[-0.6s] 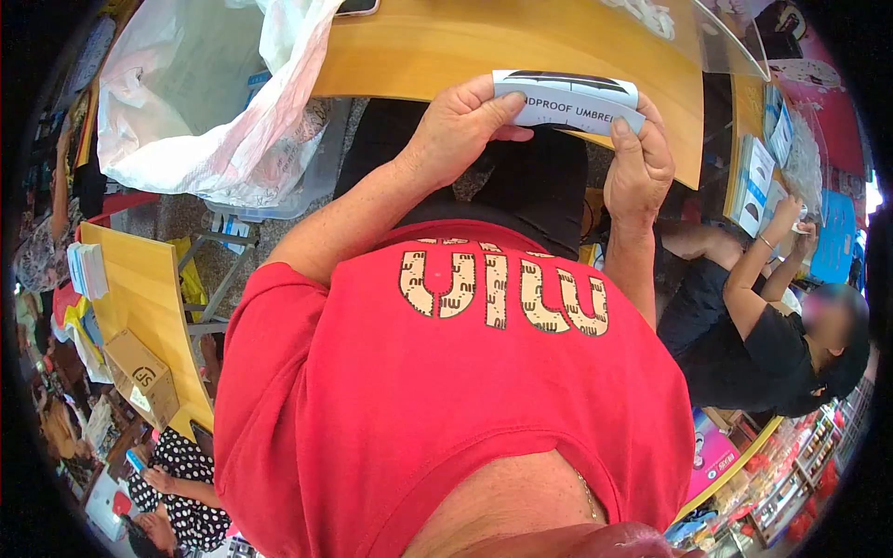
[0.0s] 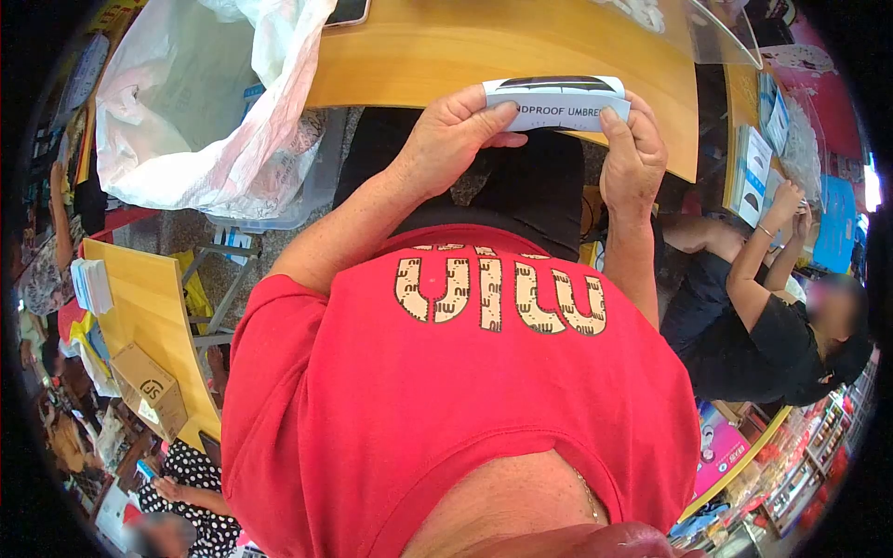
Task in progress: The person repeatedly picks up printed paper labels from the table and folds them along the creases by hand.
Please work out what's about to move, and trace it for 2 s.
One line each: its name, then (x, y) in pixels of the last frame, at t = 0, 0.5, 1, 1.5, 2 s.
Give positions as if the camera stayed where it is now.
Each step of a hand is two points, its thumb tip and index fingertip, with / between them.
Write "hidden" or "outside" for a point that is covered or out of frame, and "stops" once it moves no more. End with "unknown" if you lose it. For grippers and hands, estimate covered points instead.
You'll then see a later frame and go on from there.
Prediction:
printed umbrella paper label: (555, 103) (552, 111) (541, 149) (524, 157) (509, 175)
left hand: (508, 107)/(530, 95) (506, 115)/(526, 102) (513, 140)/(520, 134) (513, 182)/(510, 166) (450, 148)/(476, 143)
right hand: (607, 113)/(600, 117) (602, 115)/(618, 86) (566, 153)/(601, 126) (524, 170)/(574, 125) (579, 180)/(589, 143)

